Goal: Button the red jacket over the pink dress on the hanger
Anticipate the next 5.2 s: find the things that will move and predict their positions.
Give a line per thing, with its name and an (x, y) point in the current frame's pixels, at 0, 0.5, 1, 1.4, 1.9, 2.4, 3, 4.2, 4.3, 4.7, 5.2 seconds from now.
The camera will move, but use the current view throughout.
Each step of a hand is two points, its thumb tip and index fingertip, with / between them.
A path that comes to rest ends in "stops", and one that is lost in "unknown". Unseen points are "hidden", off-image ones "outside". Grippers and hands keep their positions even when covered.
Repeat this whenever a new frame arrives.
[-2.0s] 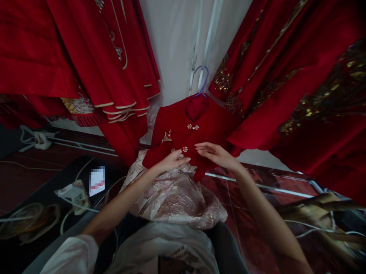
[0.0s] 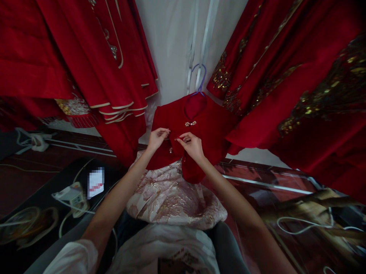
left hand: (169, 132)/(168, 132) (170, 131)/(169, 131) (168, 135)/(167, 133) (172, 155)/(170, 149) (170, 150)/(171, 151) (171, 153)/(170, 150) (171, 157)/(172, 154) (173, 156)/(171, 154) (173, 155)/(170, 154) (168, 136)/(168, 134) (172, 134)/(172, 133)
right hand: (179, 139)/(180, 138) (172, 131)/(174, 131) (174, 132)/(173, 131) (176, 155)/(178, 151) (176, 154)/(177, 153) (174, 151)/(173, 150) (176, 153)/(175, 151) (196, 144)/(195, 142) stops

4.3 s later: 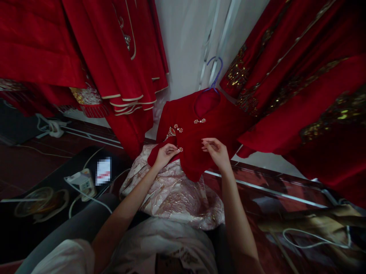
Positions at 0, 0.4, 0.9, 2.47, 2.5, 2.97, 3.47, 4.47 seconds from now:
red jacket with floral clasps: (196, 134) (196, 133) (197, 133) (204, 134) (204, 134) (205, 133) (211, 109) (163, 136)
pink brocade dress: (174, 193) (174, 193) (174, 193) (174, 193) (174, 193) (174, 193) (174, 193) (181, 172)
left hand: (179, 151)/(176, 150) (175, 132)/(175, 130) (179, 130)/(180, 129) (203, 121)/(201, 120) (203, 121)/(201, 120) (197, 116)/(196, 120) (191, 103)/(188, 101) (180, 105)/(176, 110)
right hand: (204, 142)/(203, 140) (206, 142)/(205, 140) (206, 142)/(205, 141) (208, 143)/(206, 142) (208, 143)/(206, 142) (200, 109)/(200, 104) (236, 108)/(240, 109) (247, 115)/(245, 114)

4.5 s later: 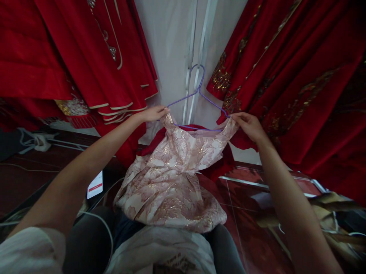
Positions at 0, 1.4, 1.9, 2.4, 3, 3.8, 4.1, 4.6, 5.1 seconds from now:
red jacket with floral clasps: (157, 140) (157, 140) (157, 140) (157, 140) (157, 140) (150, 143) (146, 152) (145, 158) (147, 144)
left hand: (169, 110)/(165, 116) (188, 138)/(187, 139) (195, 135)/(195, 139) (153, 120)/(152, 122) (168, 111)/(168, 110) (154, 132)/(153, 134) (134, 168)/(136, 167) (156, 144)/(148, 147) (157, 117)/(157, 119)
right hand: (232, 116)/(230, 116) (248, 124)/(246, 126) (226, 109)/(226, 108) (229, 108)/(230, 108) stops

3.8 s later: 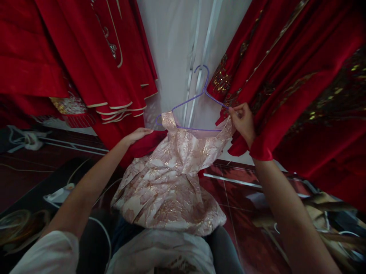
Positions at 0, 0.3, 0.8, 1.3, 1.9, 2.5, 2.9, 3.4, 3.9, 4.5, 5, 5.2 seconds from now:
red jacket with floral clasps: (150, 144) (147, 153) (144, 160) (146, 146) (163, 134) hidden (164, 131) (163, 128) (156, 126) stops
pink brocade dress: (174, 179) (173, 180) (173, 181) (173, 181) (175, 182) (178, 186) (177, 183) (178, 181) (173, 182) (169, 182) stops
purple clothes hanger: (204, 92) (205, 92) (205, 92) (204, 92) (202, 90) (199, 91) stops
left hand: (154, 132)/(153, 135) (134, 170)/(136, 169) (156, 145)/(148, 148) (158, 118)/(157, 120) (181, 87)/(182, 89) (183, 88)/(180, 96) (175, 111)/(175, 110) (174, 108)/(173, 108) (174, 104)/(173, 107) (172, 107)/(172, 107) (178, 110)/(176, 115) (179, 110)/(177, 115)
right hand: (231, 109)/(233, 110) (230, 108)/(234, 110) (230, 108)/(234, 110) (230, 109)/(233, 110) (233, 108)/(236, 109) (226, 111)/(228, 112) (218, 110)/(220, 119) (194, 118)/(195, 119) unknown

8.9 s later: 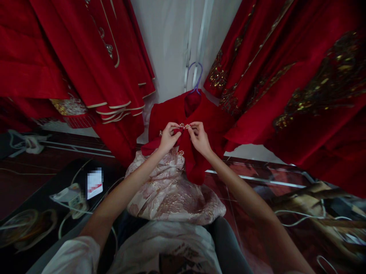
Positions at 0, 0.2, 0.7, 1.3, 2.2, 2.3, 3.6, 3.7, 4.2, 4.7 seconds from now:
left hand: (181, 133)/(179, 127) (181, 133)/(181, 128) (182, 131)/(184, 127) (184, 130)/(183, 127) (186, 132)/(185, 127) (185, 136)/(182, 127) (187, 163)/(193, 160) (183, 162)/(188, 163) (168, 139)/(166, 133) (169, 137)/(168, 132)
right hand: (189, 128)/(191, 126) (188, 128)/(190, 126) (189, 128)/(191, 127) (187, 128)/(190, 126) (186, 132)/(192, 123) (181, 147)/(194, 126) (176, 137)/(179, 128) (175, 138)/(173, 131) (174, 136)/(173, 135) (174, 138)/(172, 132)

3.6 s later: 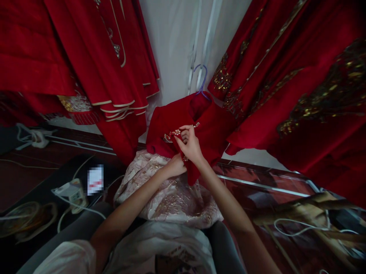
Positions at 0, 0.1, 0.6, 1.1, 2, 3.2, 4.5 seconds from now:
left hand: (187, 165)/(194, 162) (184, 164)/(189, 164) (170, 139)/(168, 133) (171, 137)/(170, 133) (173, 137)/(171, 133) (165, 153)/(163, 145) (172, 155)/(173, 153)
right hand: (178, 138)/(181, 129) (176, 139)/(175, 132) (176, 137)/(175, 136) (175, 138)/(174, 133) (175, 135)/(175, 134) (174, 161)/(178, 140) (178, 155)/(180, 151)

